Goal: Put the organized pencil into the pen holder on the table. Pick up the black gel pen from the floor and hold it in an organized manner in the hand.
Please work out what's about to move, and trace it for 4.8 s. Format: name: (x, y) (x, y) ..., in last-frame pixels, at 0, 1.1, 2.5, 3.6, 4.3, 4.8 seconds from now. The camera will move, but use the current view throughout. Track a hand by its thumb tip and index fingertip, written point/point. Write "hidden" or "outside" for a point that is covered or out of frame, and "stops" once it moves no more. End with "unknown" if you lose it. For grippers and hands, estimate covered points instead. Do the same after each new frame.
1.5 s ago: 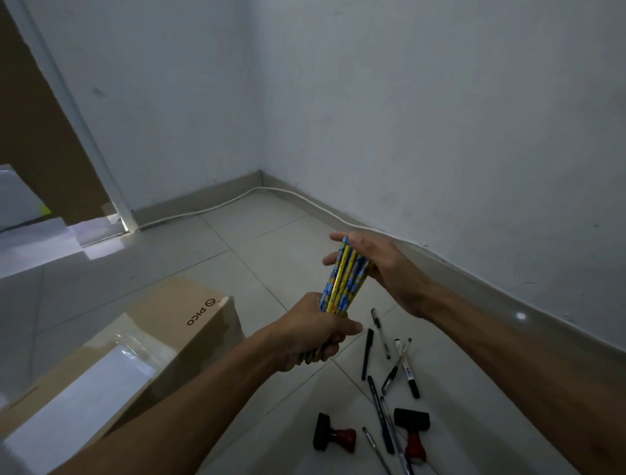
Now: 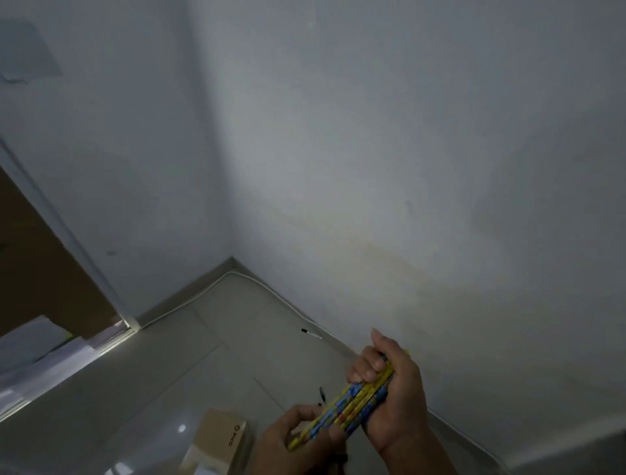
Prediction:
bundle of yellow and blue pencils: (352, 402) outside outside outside outside hidden
left hand: (353, 440)/(332, 430) outside outside outside (258, 470)/outside (256, 462)/(265, 471)
right hand: (370, 332)/(386, 360) outside outside outside (413, 425)/(419, 403) (348, 418)/(347, 412)

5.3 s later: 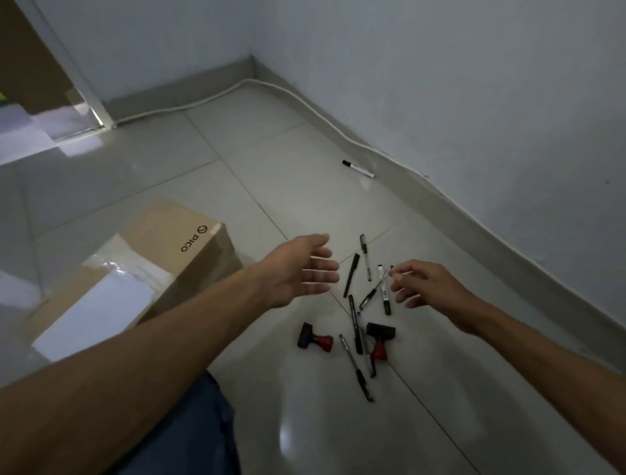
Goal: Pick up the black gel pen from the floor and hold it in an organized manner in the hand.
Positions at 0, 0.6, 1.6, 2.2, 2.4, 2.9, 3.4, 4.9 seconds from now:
bunch of black gel pens: (358, 343) (358, 343) (358, 333) (348, 272) (333, 259) (338, 248) (319, 243) (309, 239)
left hand: (326, 239)/(329, 259) (338, 221)/(336, 236) (347, 233)/(342, 248) (341, 226)/(325, 237) (347, 222)/(341, 241) (334, 213)/(341, 224) (313, 209)/(322, 214) (340, 206)/(323, 219)
right hand: (397, 276)/(391, 277) (346, 324)/(344, 322) (353, 350)/(346, 325) (339, 258)/(344, 255) (326, 238)/(317, 229) (326, 226)/(328, 221) (321, 240)/(322, 224) (365, 244)/(365, 247)

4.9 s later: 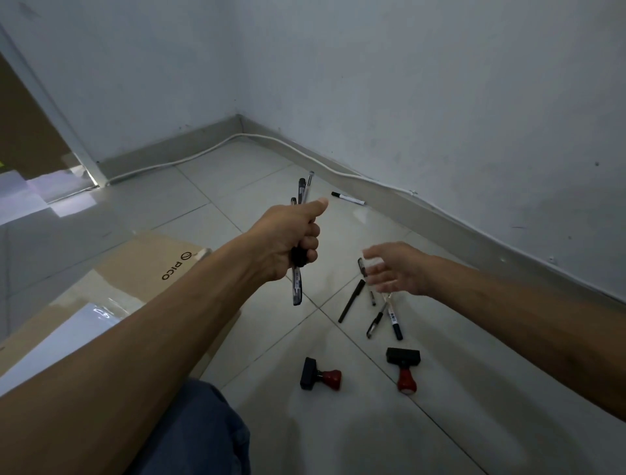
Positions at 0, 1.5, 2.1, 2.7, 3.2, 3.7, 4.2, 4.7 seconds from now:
bunch of black gel pens: (298, 240) (283, 254) (288, 250) (289, 254) (282, 255) (288, 250) stops
bunch of black and white pens: (373, 304) (378, 303) (385, 296) (358, 281) (355, 286) (362, 298) (360, 293) (356, 292)
left hand: (329, 203)/(312, 217) (311, 228)/(297, 238) (317, 226)/(301, 235) (318, 231)/(301, 240) (311, 232)/(293, 241) (317, 228)/(300, 237) stops
right hand: (364, 255)/(365, 262) (390, 316)/(390, 315) (392, 306)/(394, 297) (351, 303)/(366, 274) (362, 314)/(367, 282) (366, 318)/(366, 304) (369, 311)/(363, 291) (367, 312)/(359, 290)

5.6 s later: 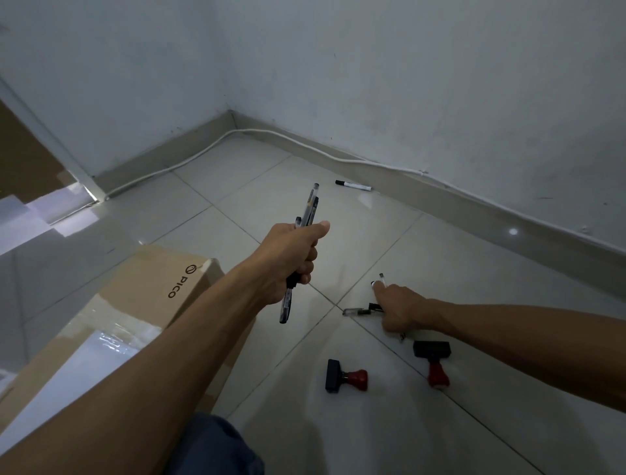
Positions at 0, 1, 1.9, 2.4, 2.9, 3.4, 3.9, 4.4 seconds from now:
bunch of black gel pens: (298, 255) (306, 255) (310, 253) (314, 255) (300, 250) (301, 240) (274, 226) (295, 224)
bunch of black and white pens: (381, 307) (373, 298) (366, 315) (365, 325) (359, 266) (324, 239) (315, 233) hidden
left hand: (328, 226)/(311, 241) (336, 226)/(320, 241) (340, 225)/(332, 242) (346, 226)/(337, 245) (331, 225)/(321, 238) (354, 217)/(326, 234) (296, 195)/(299, 214) (297, 189)/(308, 206)
right hand: (389, 318)/(381, 291) (369, 308)/(366, 286) (359, 316)/(360, 271) (361, 330)/(355, 285) (343, 265)/(358, 278) (317, 255)/(308, 246) (314, 240)/(314, 244) (328, 215)/(320, 230)

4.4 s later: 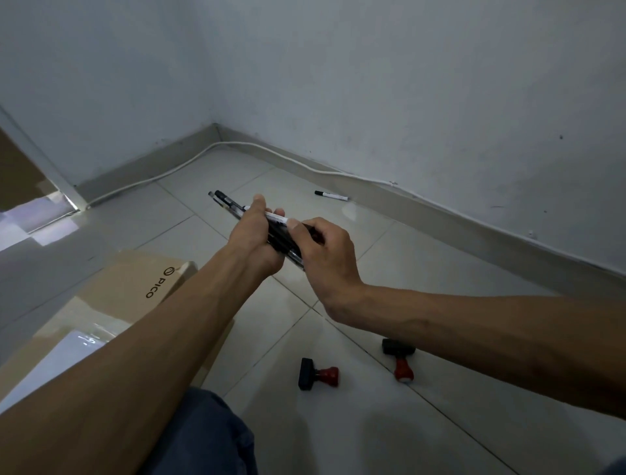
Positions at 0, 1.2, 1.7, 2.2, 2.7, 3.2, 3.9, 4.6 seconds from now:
bunch of black gel pens: (266, 227) (288, 216) (313, 228) (313, 236) (313, 242) (310, 242) (304, 247) (308, 250)
left hand: (268, 196)/(278, 211) (322, 199)/(322, 208) (327, 249)/(326, 250) (319, 254)/(323, 256) (323, 258)/(325, 262) (318, 251)/(322, 260) (317, 255)/(322, 262) (320, 258)/(320, 266)
right hand: (294, 219)/(288, 233) (330, 196)/(304, 218) (333, 192)/(323, 198) (320, 204)/(318, 193) (321, 208)/(330, 192) (308, 209)/(302, 230) (307, 215)/(304, 219) (310, 221)/(301, 245)

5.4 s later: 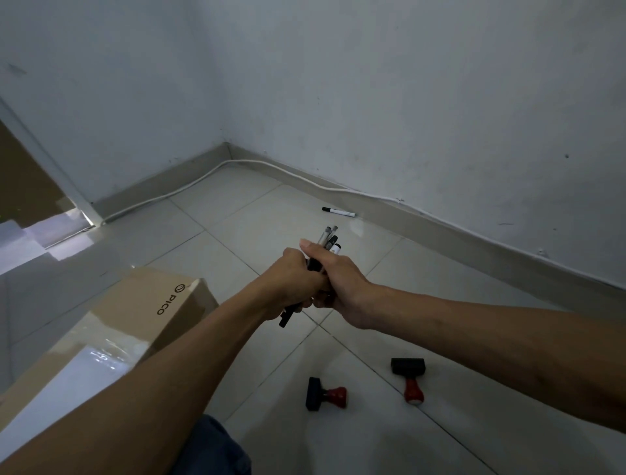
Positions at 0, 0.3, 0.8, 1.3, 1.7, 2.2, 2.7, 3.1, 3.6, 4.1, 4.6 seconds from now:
bunch of black gel pens: (312, 272) (316, 274) (324, 268) (326, 260) (325, 261) (327, 264) (331, 270) (330, 277) (332, 286) (331, 283) (333, 255)
left hand: (327, 284)/(317, 281) (330, 292)/(327, 288) (338, 282)/(329, 271) (319, 233)/(323, 265) (315, 238)/(323, 267) (317, 244)/(325, 271) (327, 253)/(329, 282) (333, 260)/(329, 289) (338, 271)/(331, 299) (336, 271)/(333, 296) (306, 238)/(333, 265)
right hand: (298, 242)/(300, 275) (303, 251)/(302, 273) (318, 249)/(318, 265) (316, 239)/(315, 257) (319, 237)/(316, 263) (320, 242)/(317, 266) (323, 251)/(318, 271) (326, 257)/(319, 278) (328, 265)/(321, 288) (325, 262)/(324, 278) (324, 222)/(325, 234)

